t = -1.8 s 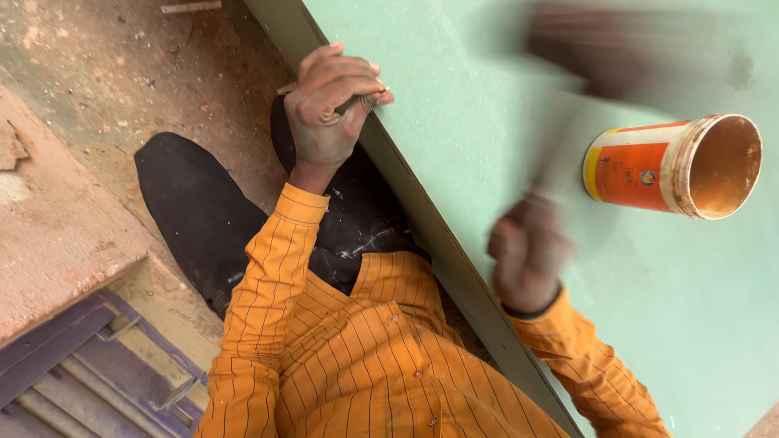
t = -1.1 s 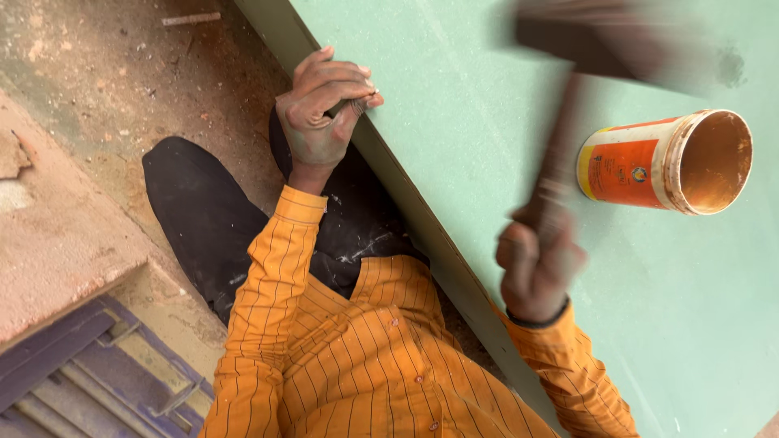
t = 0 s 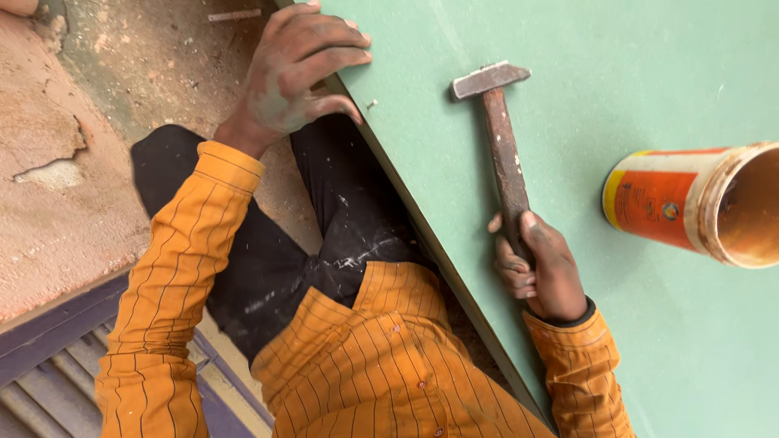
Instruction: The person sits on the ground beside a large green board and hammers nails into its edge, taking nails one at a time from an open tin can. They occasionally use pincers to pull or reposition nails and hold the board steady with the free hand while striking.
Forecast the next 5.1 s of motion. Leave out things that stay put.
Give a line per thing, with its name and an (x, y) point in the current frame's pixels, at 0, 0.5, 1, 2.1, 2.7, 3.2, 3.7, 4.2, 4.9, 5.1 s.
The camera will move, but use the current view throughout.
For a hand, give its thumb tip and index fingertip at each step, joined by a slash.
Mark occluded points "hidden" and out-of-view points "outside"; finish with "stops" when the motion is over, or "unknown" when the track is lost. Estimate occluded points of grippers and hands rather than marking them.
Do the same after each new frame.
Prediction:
hammer with wooden handle: (506, 165) (438, 146) (394, 191) (375, 204) (445, 179) (489, 184) (709, 262) (709, 283) (402, 190) (481, 176)
left hand: (363, 119)/(366, 59) (326, 105)/(340, 52) (317, 126)/(327, 72) (305, 138)/(312, 80) (306, 130)/(308, 78) (313, 140)/(320, 76) (321, 125)/(329, 76) (327, 140)/(335, 76) (324, 127)/(333, 72) (323, 128)/(337, 75)
right hand: (527, 210)/(492, 227) (450, 196)/(431, 219) (416, 239)/(400, 263) (385, 294)/(408, 282) (420, 279)/(431, 281) (443, 300)/(453, 291) (530, 309)/(541, 298) (510, 373)/(514, 316) (431, 266)/(439, 250) (457, 281)/(475, 257)

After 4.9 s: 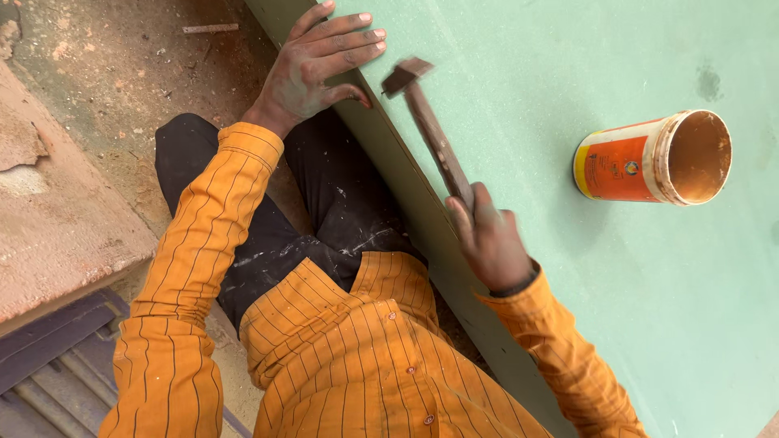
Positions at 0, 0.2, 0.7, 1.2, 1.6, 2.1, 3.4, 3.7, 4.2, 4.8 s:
hammer with wooden handle: (438, 144) (512, 116) (544, 101) (561, 32) outside stops
left hand: (364, 99)/(382, 45) (362, 100)/(386, 48) (362, 93)/(381, 40) outside outside outside unknown
right hand: (472, 200)/(472, 191) (504, 197)/(509, 185) (531, 186)/(528, 189) (542, 80)/(570, 41) (478, 62)/(503, 26) outside unknown

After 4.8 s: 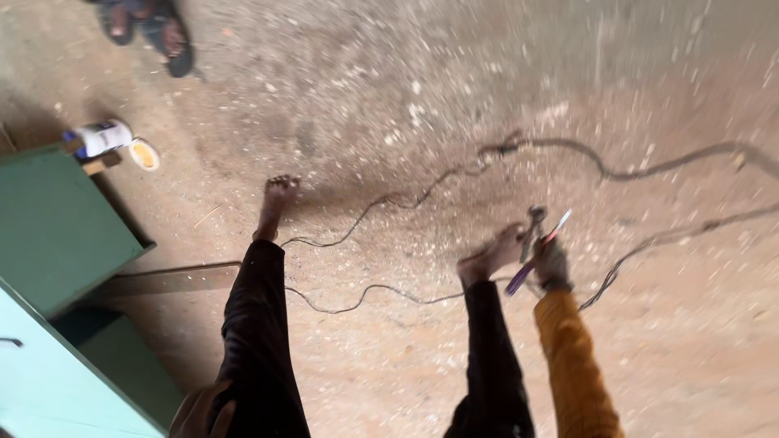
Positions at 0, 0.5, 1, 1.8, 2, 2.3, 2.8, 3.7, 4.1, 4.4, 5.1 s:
dark metal pincers: (531, 238) (275, 272) outside outside outside outside outside outside outside outside outside
screwdriver with purple handle: (539, 253) (292, 283) outside outside outside outside hidden hidden hidden hidden hidden
left hand: (255, 367)/(257, 354) (263, 314)/(296, 300) outside outside outside outside outside outside outside outside outside
right hand: (526, 218)/(536, 219) (221, 302)/(234, 298) outside outside outside outside outside outside outside outside outside

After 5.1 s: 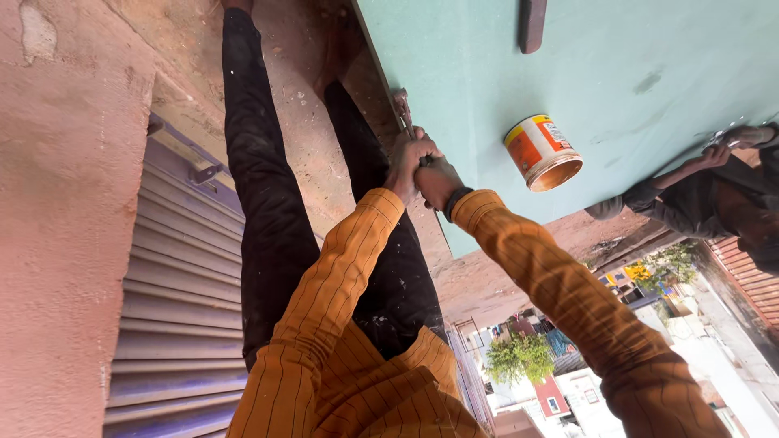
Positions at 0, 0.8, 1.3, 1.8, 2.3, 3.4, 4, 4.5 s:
hammer with wooden handle: (532, 22) (532, 22) (532, 22) (532, 22) (527, 31) (488, 167) (465, 153) (469, 121)
dark metal pincers: (409, 127) (402, 123) (282, 83) outside outside stops
small steel nail: hidden hidden hidden hidden hidden (574, 130) (496, 89) (413, 46)
left hand: (441, 145)/(419, 136) (422, 138)/(414, 120) (302, 79)/(292, 71) outside (336, 24)/(323, 6) (592, 124)/(590, 125) (415, 6)/(428, 14) (413, 51)/(408, 41)
right hand: (420, 173)/(418, 175) (397, 154)/(401, 141) (421, 157)/(439, 135) (467, 136)/(493, 113) outside (464, 144)/(483, 138) (458, 132)/(476, 126) (467, 127)/(482, 128)

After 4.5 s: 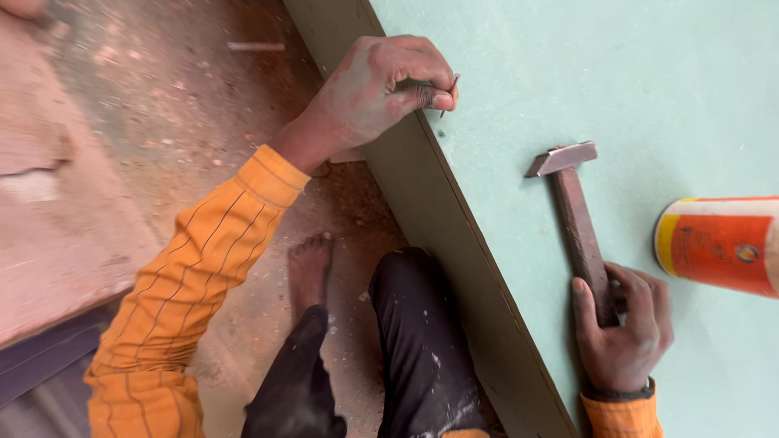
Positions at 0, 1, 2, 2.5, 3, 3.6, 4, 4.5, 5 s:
hammer with wooden handle: (579, 231) (585, 253) (545, 165) (529, 172) (563, 168) outside outside outside (598, 149)
left hand: (450, 102)/(441, 95) (446, 108)/(450, 113) (428, 106)/(447, 109) (427, 104)/(443, 113) (435, 105)/(446, 111) (426, 105)/(445, 113) (424, 111)/(447, 114) (431, 102)/(452, 111) (443, 114)/(458, 100)
right hand: (579, 281)/(607, 272) (587, 313)/(564, 302) (564, 263)/(576, 238) (572, 274)/(589, 251) (601, 277)/(614, 245) (610, 261)/(605, 248) (608, 258)/(613, 237) (610, 257)/(621, 256) (588, 236)/(582, 238)

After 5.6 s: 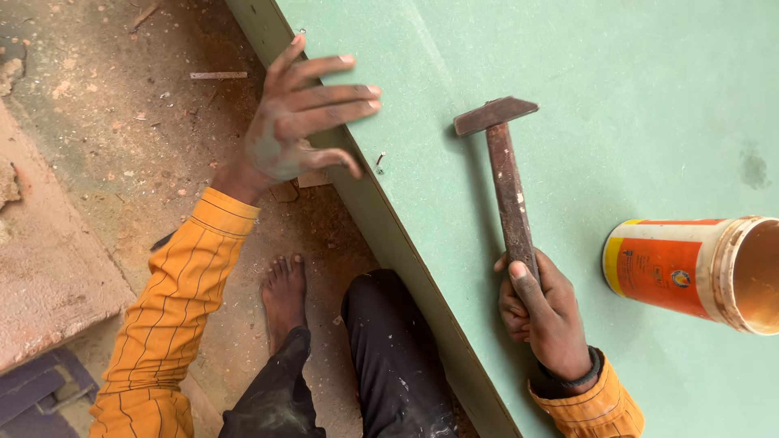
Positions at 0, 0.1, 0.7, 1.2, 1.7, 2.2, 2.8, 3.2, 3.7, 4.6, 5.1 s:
dark metal pincers: (163, 242) (163, 242) (163, 242) (200, 230) (221, 217) (512, 223) (457, 156) (406, 164) (392, 192) (418, 91) (445, 13)
left hand: (357, 165)/(373, 109) (357, 167)/(375, 113) (328, 121)/(333, 95) (285, 260)/(284, 242) (201, 208)/(203, 201) (477, 141)/(493, 142) (436, 20)/outside (442, 17)/outside (450, 20)/outside (470, 19)/outside unknown
right hand: (517, 265)/(500, 270) (513, 265)/(498, 268) (506, 249)/(496, 254) (542, 240)/(547, 228) (533, 259)/(544, 236) (439, 103)/(421, 107) (453, 102)/(450, 146) (422, 100)/(429, 72) (443, 101)/(422, 32) outside/(410, 6) outside

